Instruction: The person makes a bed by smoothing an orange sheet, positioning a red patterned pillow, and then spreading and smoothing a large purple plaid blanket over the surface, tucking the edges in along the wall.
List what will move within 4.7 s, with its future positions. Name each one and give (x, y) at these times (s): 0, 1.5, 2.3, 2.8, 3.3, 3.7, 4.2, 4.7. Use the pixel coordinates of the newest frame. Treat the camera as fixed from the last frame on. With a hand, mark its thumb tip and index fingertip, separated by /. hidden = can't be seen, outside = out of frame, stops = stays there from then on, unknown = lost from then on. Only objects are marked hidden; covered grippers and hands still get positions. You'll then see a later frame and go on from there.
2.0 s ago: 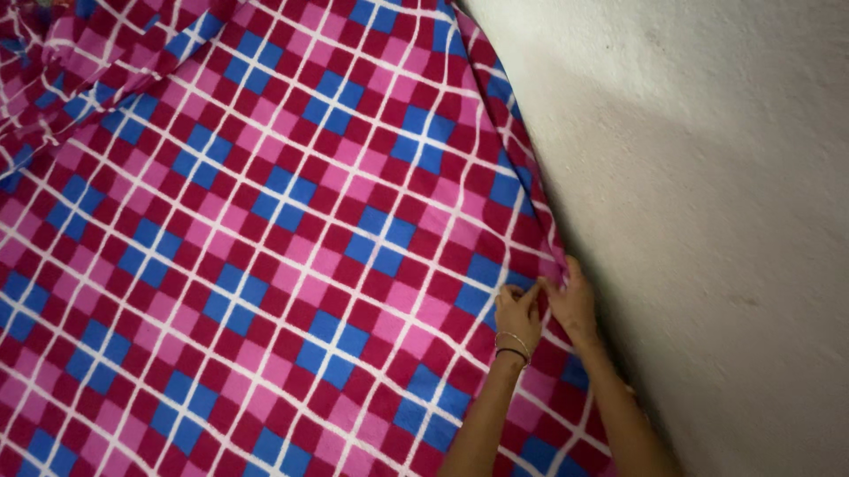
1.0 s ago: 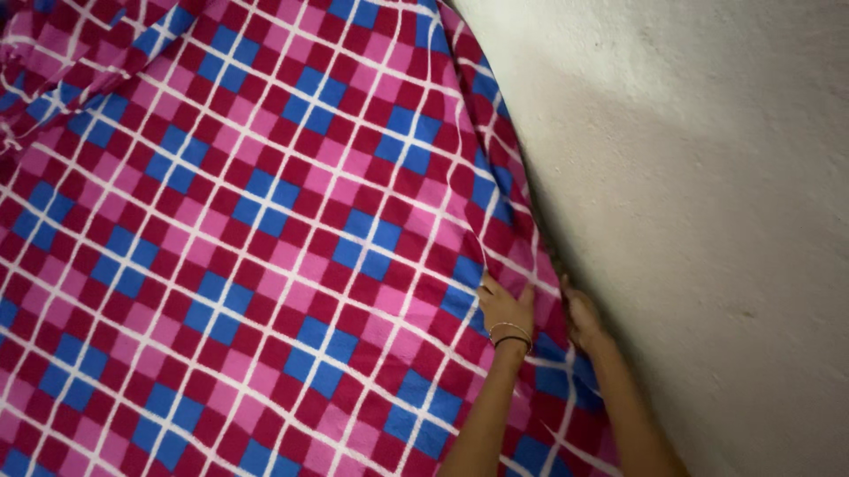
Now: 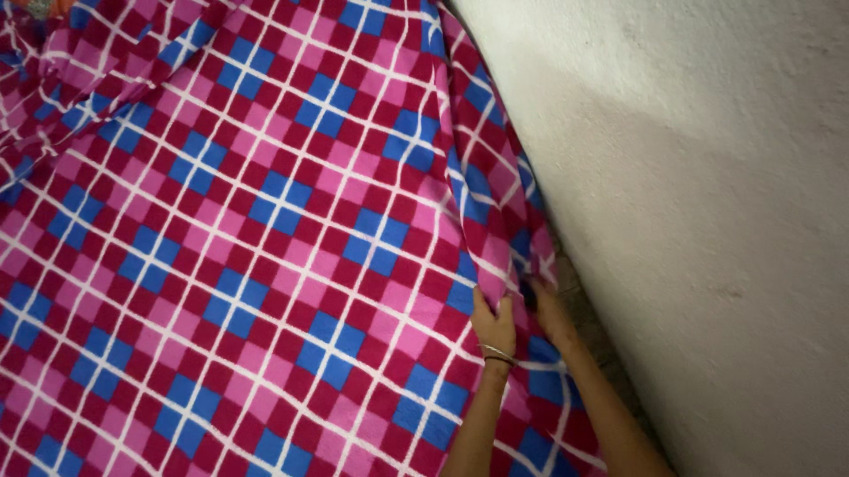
left hand: (506, 297)/(482, 282) (507, 293)/(475, 278) (530, 284)/(502, 251) (515, 287)/(526, 273) (535, 311)/(522, 275) (539, 325)/(517, 295) (546, 332)/(521, 306) (565, 338)/(518, 313)
right hand: (539, 297)/(523, 274) (510, 294)/(505, 286) (502, 215)/(501, 215) (524, 258)/(523, 237) (534, 288)/(541, 274) (539, 310)/(553, 299) (565, 295)/(552, 290) (544, 293)/(544, 286)

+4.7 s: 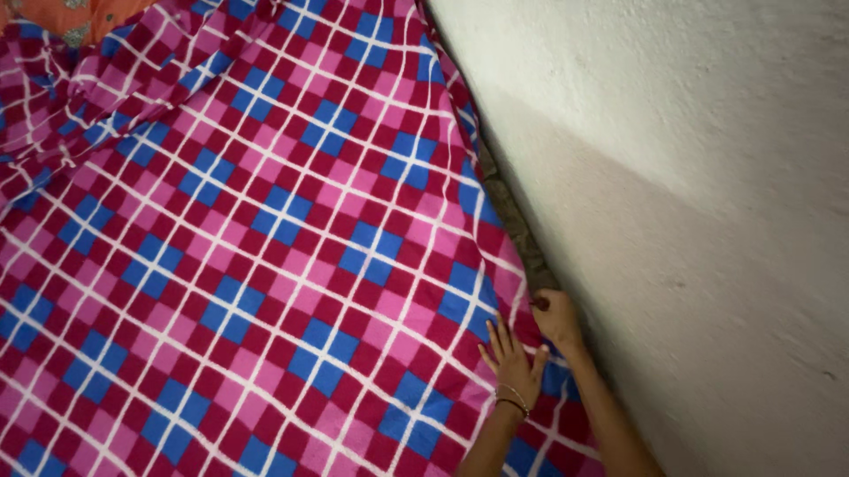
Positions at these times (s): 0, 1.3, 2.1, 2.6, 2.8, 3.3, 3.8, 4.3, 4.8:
pink, purple and blue plaid blanket: (272, 249) (282, 256) (268, 312) (287, 362) (301, 376) (315, 404) (318, 414) (298, 454) (260, 465)
left hand: (547, 344)/(504, 321) (542, 364)/(529, 326) outside/(539, 417) outside outside/(591, 472) outside outside outside outside
right hand: (529, 304)/(529, 297) (539, 306)/(545, 275) (584, 448)/(609, 427) (619, 453)/(643, 441) outside/(652, 473) outside outside outside outside

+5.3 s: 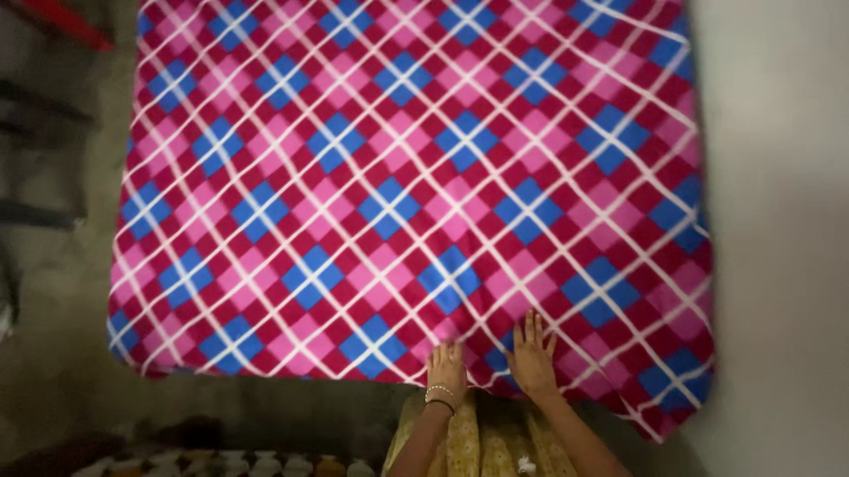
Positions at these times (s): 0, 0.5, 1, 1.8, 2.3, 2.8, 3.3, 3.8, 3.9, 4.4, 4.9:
pink, purple and blue plaid blanket: (418, 186) (421, 175) (341, 186) (274, 165) (282, 148) (505, 160) stops
left hand: (459, 365)/(456, 340) (374, 368)/(367, 332) (287, 355)/(276, 328) (201, 317)/(192, 290) (190, 293)/(190, 262) (135, 271)/(149, 239) (95, 222)/(115, 194) (98, 107)/(111, 84) (100, 90)/(113, 67) (98, 3)/outside outside
right hand: (504, 352)/(520, 323) (422, 340)/(432, 303) (316, 340)/(327, 301) (217, 305)/(233, 268) (219, 261)/(231, 230) (148, 257)/(171, 231) (133, 216)/(159, 199) (124, 102)/(151, 86) (120, 83)/(151, 66) (135, 12)/(165, 1) outside

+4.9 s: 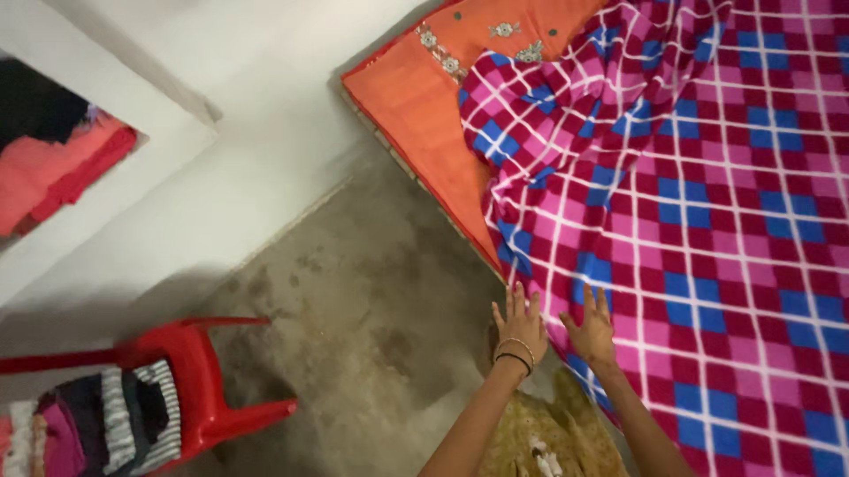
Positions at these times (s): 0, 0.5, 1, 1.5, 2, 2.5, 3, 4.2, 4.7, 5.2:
pink, purple and blue plaid blanket: (696, 225) (668, 163) (640, 146) (612, 153) (602, 140) (567, 117) (528, 87) (501, 92) (521, 78) (559, 73)
left hand: (541, 323)/(534, 290) (498, 236)/(490, 211) (482, 177)/(479, 162) (472, 146)/(475, 169) (432, 124)/(440, 131) (423, 115)/(428, 120) (401, 82)/(407, 85) (348, 93)/(320, 87) (422, 73)/(425, 61) (455, 83)/(456, 78)
right hand: (559, 313)/(589, 286) (503, 221)/(529, 195) (481, 177)/(498, 152) (466, 162)/(472, 154) (419, 173)/(438, 160) (405, 134)/(425, 118) (386, 96)/(410, 65) (364, 105)/(375, 105) (452, 65)/(457, 57) (481, 58)/(479, 45)

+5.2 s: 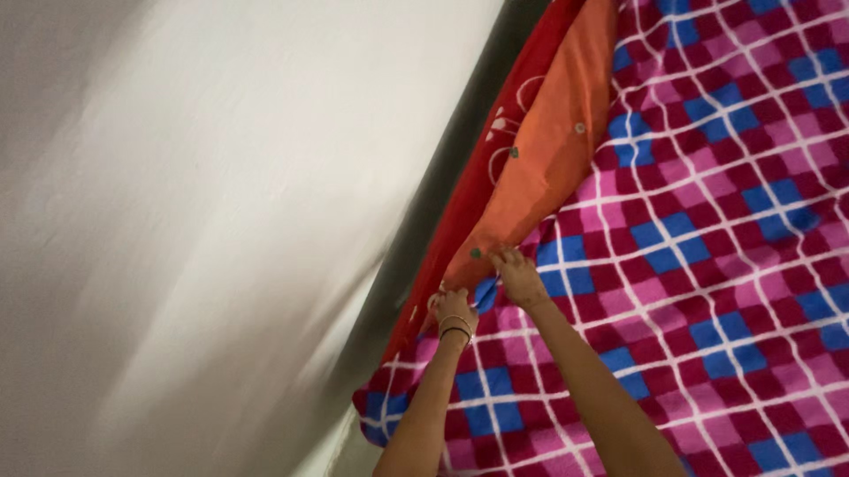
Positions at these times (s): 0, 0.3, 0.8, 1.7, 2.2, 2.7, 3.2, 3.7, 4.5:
pink, purple and blue plaid blanket: (670, 285) (664, 284) (649, 248) (663, 193) (652, 174) (635, 175) (649, 205) (693, 287) (694, 355)
left hand: (471, 311)/(463, 299) (473, 301)/(463, 282) (426, 291)/(418, 282) (455, 235)/(438, 222) (493, 194)/(483, 188) (450, 201)/(440, 198) (423, 266)/(416, 265) (442, 325)/(419, 296) (427, 430)/(406, 398)
right hand: (506, 273)/(492, 253) (481, 291)/(473, 282) (469, 241)/(468, 237) (481, 192)/(484, 188) (524, 145)/(527, 133) (474, 168)/(482, 135) (450, 303)/(470, 276) (505, 371)/(531, 342) (492, 463)/(498, 413)

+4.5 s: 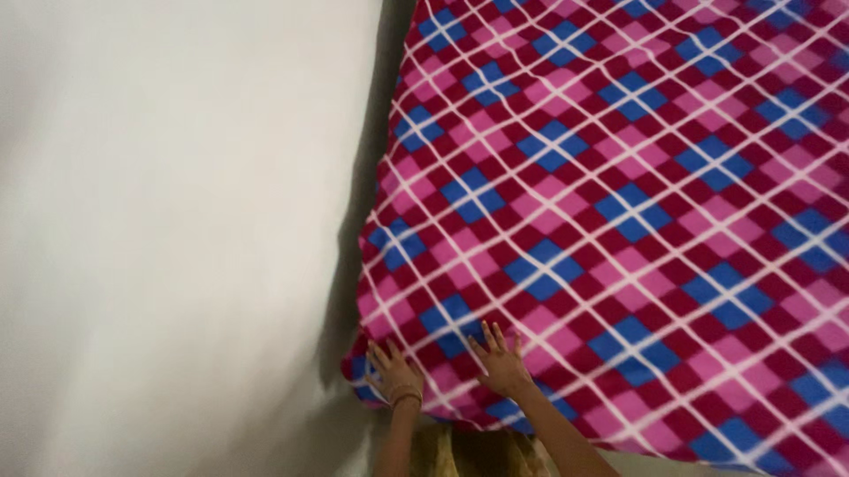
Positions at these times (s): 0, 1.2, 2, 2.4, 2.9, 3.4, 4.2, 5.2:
pink, purple and blue plaid blanket: (610, 225) (619, 207) (603, 94) (571, 81) (566, 56) (574, 38) (543, 19) (548, 17)
left hand: (411, 362)/(387, 339) (472, 367)/(464, 321) (522, 215)/(525, 156) (534, 219)/(525, 163) (509, 104)/(497, 89) (496, 62)/(487, 39) (482, 23)/(464, 11) (482, 36)/(473, 18)
right hand: (475, 378)/(469, 333) (534, 299)/(537, 274) (555, 137)/(561, 106) (510, 120)/(520, 84) (511, 105)/(515, 73) (507, 69)/(506, 40) (499, 47)/(491, 18) (501, 55)/(498, 31)

